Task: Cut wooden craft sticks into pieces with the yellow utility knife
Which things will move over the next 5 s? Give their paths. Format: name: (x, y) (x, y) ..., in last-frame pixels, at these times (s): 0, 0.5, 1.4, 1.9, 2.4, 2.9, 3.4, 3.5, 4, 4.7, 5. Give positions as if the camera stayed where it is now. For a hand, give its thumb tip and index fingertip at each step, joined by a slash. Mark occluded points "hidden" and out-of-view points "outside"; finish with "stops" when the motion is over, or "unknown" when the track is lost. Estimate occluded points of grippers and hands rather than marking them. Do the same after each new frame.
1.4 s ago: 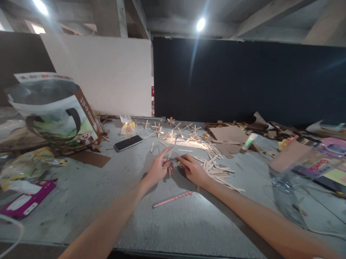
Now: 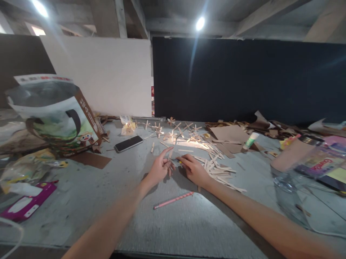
yellow utility knife: (180, 163) (180, 163) (179, 163) (179, 163) (179, 162) (181, 167) (178, 171) (179, 170) (178, 171) (178, 165) (178, 164)
wooden craft stick: (171, 153) (171, 154) (170, 154) (170, 156) (171, 157) (169, 154) (166, 152) (165, 151) (164, 150) (161, 150) (160, 149)
left hand: (175, 161)/(172, 148) (175, 160)/(172, 148) (174, 162)/(171, 147) (174, 161)/(175, 152) (171, 164)/(175, 153) (176, 168)/(182, 159) (172, 155)/(166, 154) (172, 155)/(165, 154) (169, 153)/(164, 155) (163, 149)/(163, 154) (163, 149)/(161, 153)
right hand: (184, 164)/(174, 159) (184, 164)/(174, 159) (183, 165)/(173, 159) (183, 165)/(173, 159) (183, 166)/(173, 158) (181, 165)/(176, 164) stops

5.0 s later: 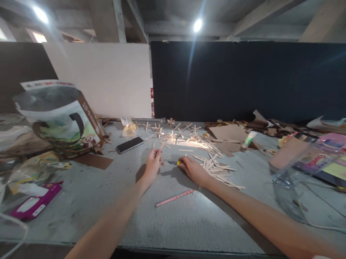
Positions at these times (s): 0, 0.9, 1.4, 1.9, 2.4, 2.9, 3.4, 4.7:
wooden craft stick: (161, 150) (176, 155) stops
left hand: (163, 149)/(161, 153) (176, 157)/(175, 161) (176, 158)/(176, 162) (175, 158)/(175, 162) (176, 159)/(176, 163) (176, 159)/(176, 165) stops
right hand: (179, 164)/(178, 164) (185, 161)/(176, 156) (185, 161)/(176, 157) stops

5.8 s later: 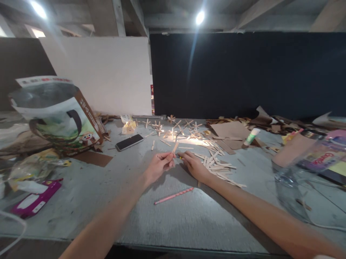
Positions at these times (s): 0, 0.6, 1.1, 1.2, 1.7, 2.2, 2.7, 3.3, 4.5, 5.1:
left hand: (175, 155)/(175, 159) (172, 153)/(174, 157) (174, 155)/(174, 159) (174, 155)/(174, 158) (174, 156)/(175, 160) (175, 156)/(175, 161) (175, 156)/(175, 162) (176, 158)/(175, 166) (177, 160)/(172, 169) (177, 160)/(173, 169)

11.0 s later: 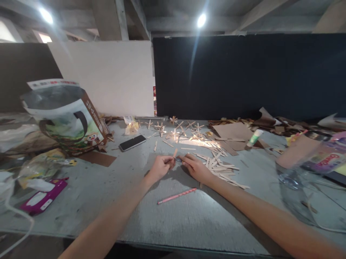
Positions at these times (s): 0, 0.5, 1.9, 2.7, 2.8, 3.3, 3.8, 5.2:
yellow utility knife: (183, 161) (184, 159) (188, 159) (187, 158) (189, 158) (192, 160) (190, 164) (188, 159)
wooden craft stick: (175, 155) (173, 150) (174, 148) (171, 147) (174, 148) (176, 154) (177, 160) (175, 161)
left hand: (177, 161)/(171, 168) (176, 155)/(172, 162) (174, 151)/(172, 154) (173, 150)/(171, 158) (174, 151)/(171, 162) (178, 156)/(172, 167) (177, 155)/(174, 158) (170, 162)/(170, 165)
right hand: (183, 162)/(175, 158) (185, 160)/(176, 157) (188, 161)/(181, 156) (186, 161)/(182, 157) (186, 159)/(183, 155) (184, 159)/(185, 159) (183, 163)/(183, 165) (183, 160)/(184, 155)

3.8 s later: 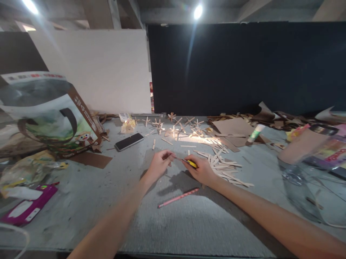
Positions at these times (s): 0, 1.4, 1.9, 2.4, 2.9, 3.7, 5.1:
yellow utility knife: (191, 163) (189, 158) (182, 163) (181, 163) stops
wooden craft stick: (178, 159) (175, 160) (173, 159) (173, 159) (173, 159) (171, 159) (168, 161)
left hand: (178, 154)/(174, 158) (170, 161)/(170, 165) (169, 161)/(170, 162) stops
right hand: (184, 162)/(184, 165) (184, 160)/(185, 153) (185, 168)/(180, 161) (183, 168)/(179, 162) (183, 168)/(180, 162) (182, 168)/(179, 162) (182, 165)/(180, 166)

